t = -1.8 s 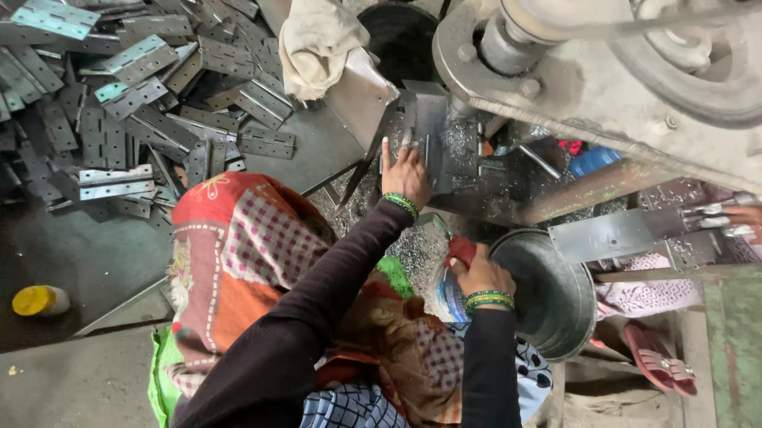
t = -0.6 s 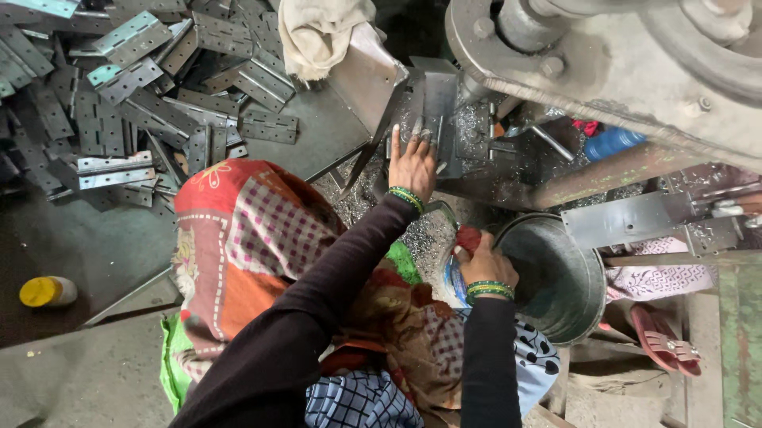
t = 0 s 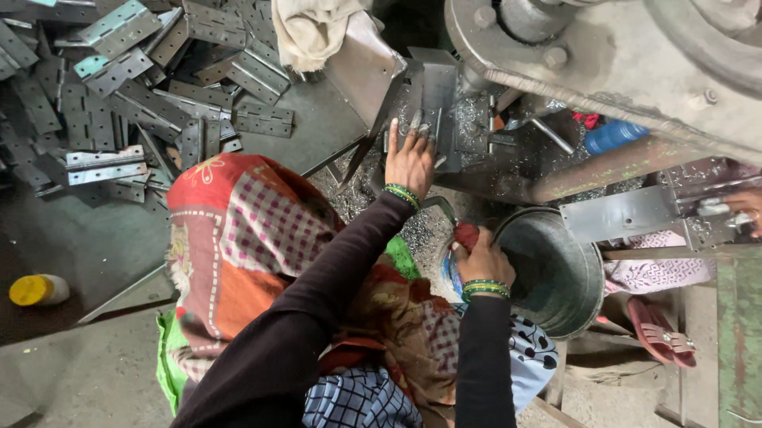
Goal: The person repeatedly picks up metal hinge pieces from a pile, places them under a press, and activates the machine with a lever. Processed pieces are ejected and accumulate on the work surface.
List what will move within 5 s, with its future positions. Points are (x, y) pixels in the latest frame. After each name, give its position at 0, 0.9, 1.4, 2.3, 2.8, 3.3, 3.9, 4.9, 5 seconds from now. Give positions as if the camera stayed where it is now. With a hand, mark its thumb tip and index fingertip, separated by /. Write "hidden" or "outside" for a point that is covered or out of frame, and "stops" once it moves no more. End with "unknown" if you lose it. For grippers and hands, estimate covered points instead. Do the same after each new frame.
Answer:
crank lever with red cloth-wrapped handle: (466, 235) (452, 227) (458, 230) (432, 247) (416, 262) (417, 271) (428, 264) (421, 268) (421, 267)
steel hinge with holes: (429, 131) (431, 86) (442, 76) (406, 134) (398, 150) hidden hidden hidden hidden
steel hinge with holes: (264, 120) (264, 120) (264, 120) (264, 120) (264, 120) (264, 120) (273, 151) (278, 171) (281, 169)
left hand: (428, 156)/(429, 137) (429, 119)/(432, 98) (440, 106)/(442, 86) (406, 161)/(408, 138) (400, 183)/(403, 162) (397, 206)/(401, 176) (288, 153)/(283, 149) (297, 176)/(294, 164) (305, 181)/(300, 164)
right hand: (457, 250)/(482, 232) (436, 247)/(473, 223) (450, 245)/(481, 220) (423, 260)/(447, 244) (406, 274)/(431, 259) (412, 285)/(430, 266) (422, 279)/(440, 259) (416, 280)/(434, 261) (416, 281)/(434, 261)

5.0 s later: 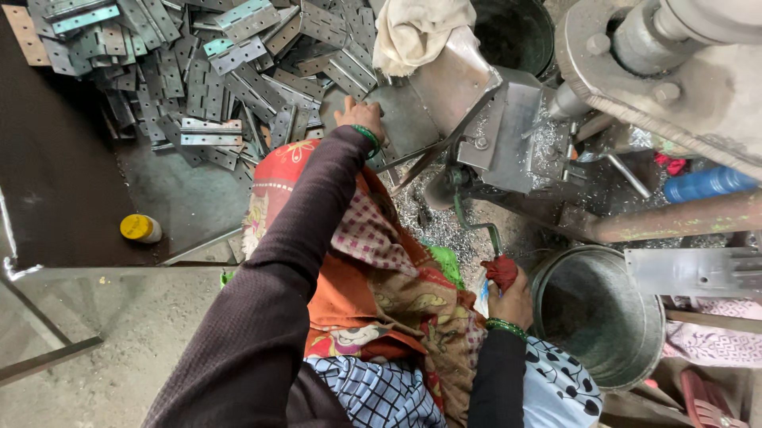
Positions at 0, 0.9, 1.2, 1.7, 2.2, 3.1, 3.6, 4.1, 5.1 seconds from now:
crank lever with red cloth-wrapped handle: (500, 270) (497, 266) (498, 266) (512, 257) (500, 265) (501, 261) (515, 255) (513, 252) (497, 259)
steel hinge with holes: (358, 117) (405, 128) (510, 155) (499, 148) (503, 142) (511, 119) (517, 109) (515, 118) (512, 159)
left hand: (383, 137)/(380, 116) (417, 133)/(414, 116) (490, 169)/(518, 160) (505, 178)/(496, 144) (497, 174)/(504, 147) (503, 144)/(511, 117) (514, 126)/(519, 100) (524, 162)/(513, 116) (516, 188)/(519, 168)
right hand: (491, 285)/(520, 266) (489, 282)/(517, 263) (488, 281)/(517, 265) (501, 270)/(530, 265) (490, 276)/(521, 262) (490, 269)/(522, 256) (505, 266)/(530, 259) (507, 266)/(533, 250) (487, 267)/(514, 249)

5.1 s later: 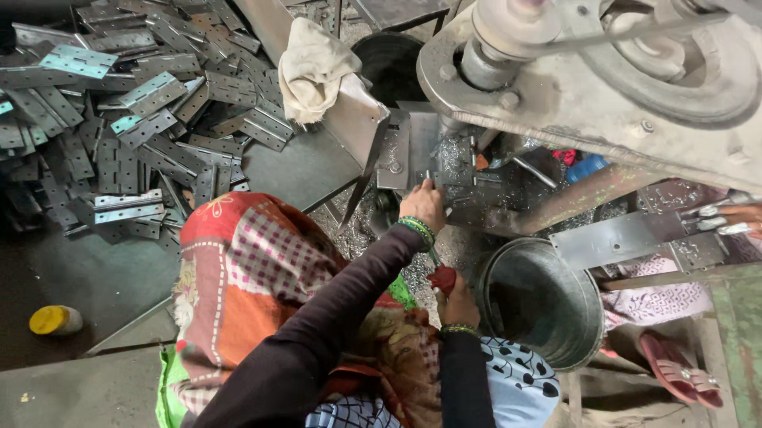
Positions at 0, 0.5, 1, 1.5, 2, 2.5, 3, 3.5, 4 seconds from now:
crank lever with red cloth-wrapped handle: (443, 278) (459, 259) (456, 269) (448, 279) (445, 281) (445, 281) (447, 280) (452, 275) (444, 277)
steel hinge with holes: (429, 182) (414, 172) (415, 170) (416, 167) (419, 159) (418, 149) (420, 141) (419, 135) hidden
left hand: (439, 208)/(439, 189) (433, 198)/(418, 163) (428, 199)/(419, 166) (415, 197)/(416, 169) (421, 181)/(420, 158) (417, 172)/(422, 148) (423, 155)/(422, 133) (426, 175)/(427, 147) (359, 180)/(367, 172)
right hand: (437, 289)/(456, 265) (455, 275)/(480, 264) (450, 285)/(472, 272) (440, 292)/(465, 276) (435, 295)/(461, 275) (433, 296)/(461, 276) (445, 291)/(463, 272) (448, 291)/(468, 269) (435, 290)/(456, 268)

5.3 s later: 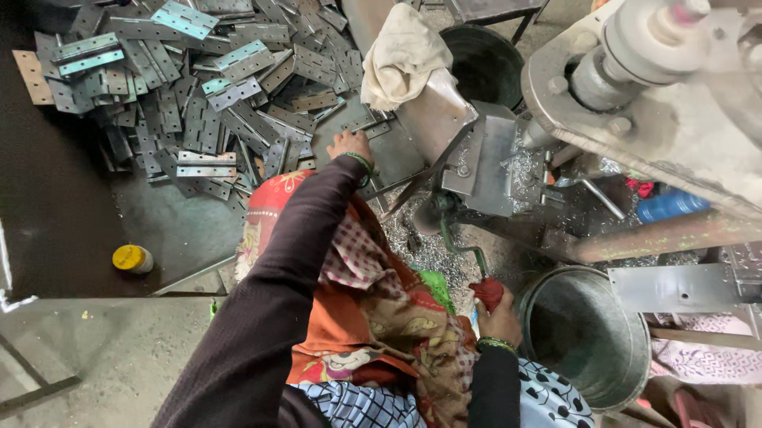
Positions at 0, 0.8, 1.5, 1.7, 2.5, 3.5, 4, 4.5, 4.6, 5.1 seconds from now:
crank lever with red cloth-wrapped handle: (487, 291) (487, 293) (487, 293) (487, 292) (488, 294) (499, 291) (507, 282) (500, 287) (499, 286) (484, 289)
steel hinge with holes: (346, 140) (472, 187) (483, 205) (486, 200) (484, 175) (491, 156) (494, 145) (493, 152) (491, 175) (502, 217)
left hand: (370, 149)/(365, 136) (440, 184)/(438, 181) (469, 209)/(469, 206) (477, 234)/(470, 228) (485, 195)/(486, 171) (486, 173)/(494, 152) (490, 161)/(495, 144) (496, 195)/(491, 155) (498, 220)/(489, 174) (477, 209)/(501, 190)
right hand: (477, 301)/(505, 287) (475, 302)/(502, 286) (476, 304)/(505, 287) (476, 303)/(504, 286) (484, 303)/(505, 294) (483, 299)/(514, 289) (496, 294)/(523, 289) (494, 300)/(517, 286) (488, 297)/(517, 287) (472, 299)/(501, 283)

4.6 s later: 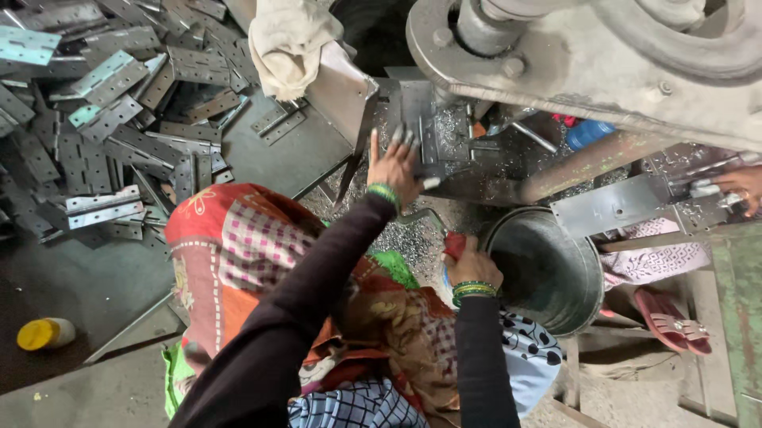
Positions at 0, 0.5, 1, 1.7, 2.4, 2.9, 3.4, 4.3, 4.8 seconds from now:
steel hinge with holes: (416, 138) (435, 177) (404, 152) (409, 161) (411, 142) (410, 145) (410, 142) (409, 141) (412, 132)
left hand: (435, 181)/(415, 137) (411, 176)/(431, 151) (430, 177)/(430, 158) (416, 189)/(414, 156) (415, 160)/(412, 138) (413, 170)/(413, 150) (421, 170)/(413, 148) (415, 169)/(413, 148) (415, 157)/(415, 137)

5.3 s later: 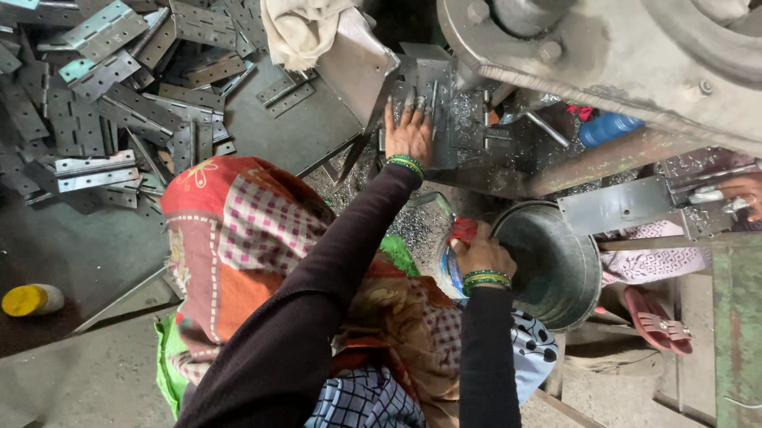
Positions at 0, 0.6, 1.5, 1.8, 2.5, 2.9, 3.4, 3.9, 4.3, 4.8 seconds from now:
crank lever with red cloth-wrapped handle: (463, 231) (465, 228) (449, 238) stops
steel hinge with holes: (286, 93) (286, 93) (286, 93) (286, 93) (279, 78) (287, 111) (301, 124) (294, 125) (285, 134) (300, 117)
left hand: (425, 127)/(429, 105) (430, 122)/(430, 99) (424, 149)/(428, 118) (336, 124)/(330, 108) (318, 92)/(295, 55) (325, 133)/(306, 100) (306, 105)/(293, 87) (325, 130)/(310, 98) (316, 117)/(307, 103) (302, 115)/(292, 104)
right hand: (457, 248)/(481, 232) (462, 251)/(485, 226) (439, 251)/(464, 230) (438, 251)/(463, 230) (446, 257)/(471, 236) stops

